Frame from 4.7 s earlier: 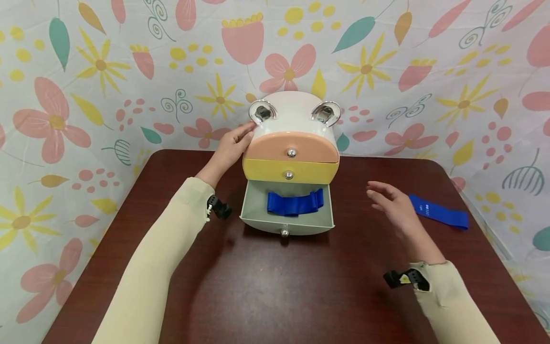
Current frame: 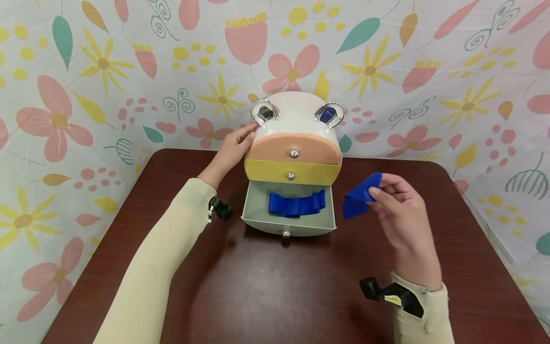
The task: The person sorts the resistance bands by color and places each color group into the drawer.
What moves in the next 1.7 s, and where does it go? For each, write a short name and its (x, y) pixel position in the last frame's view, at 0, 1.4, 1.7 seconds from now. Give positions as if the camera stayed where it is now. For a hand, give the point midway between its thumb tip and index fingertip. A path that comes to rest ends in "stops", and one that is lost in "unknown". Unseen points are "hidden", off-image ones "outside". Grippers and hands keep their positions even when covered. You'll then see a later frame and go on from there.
blue resistance band: (361, 196) (263, 196) (269, 199)
right hand: (383, 183) (273, 187) (283, 192)

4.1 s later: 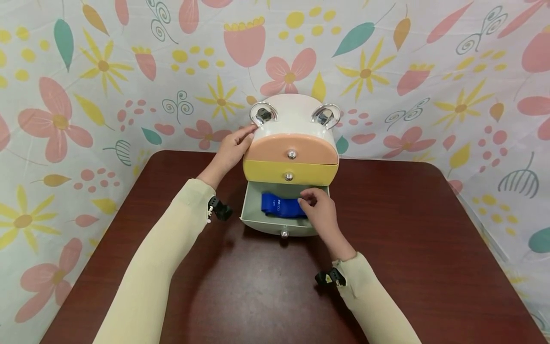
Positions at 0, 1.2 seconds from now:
right hand: (309, 199) (295, 234)

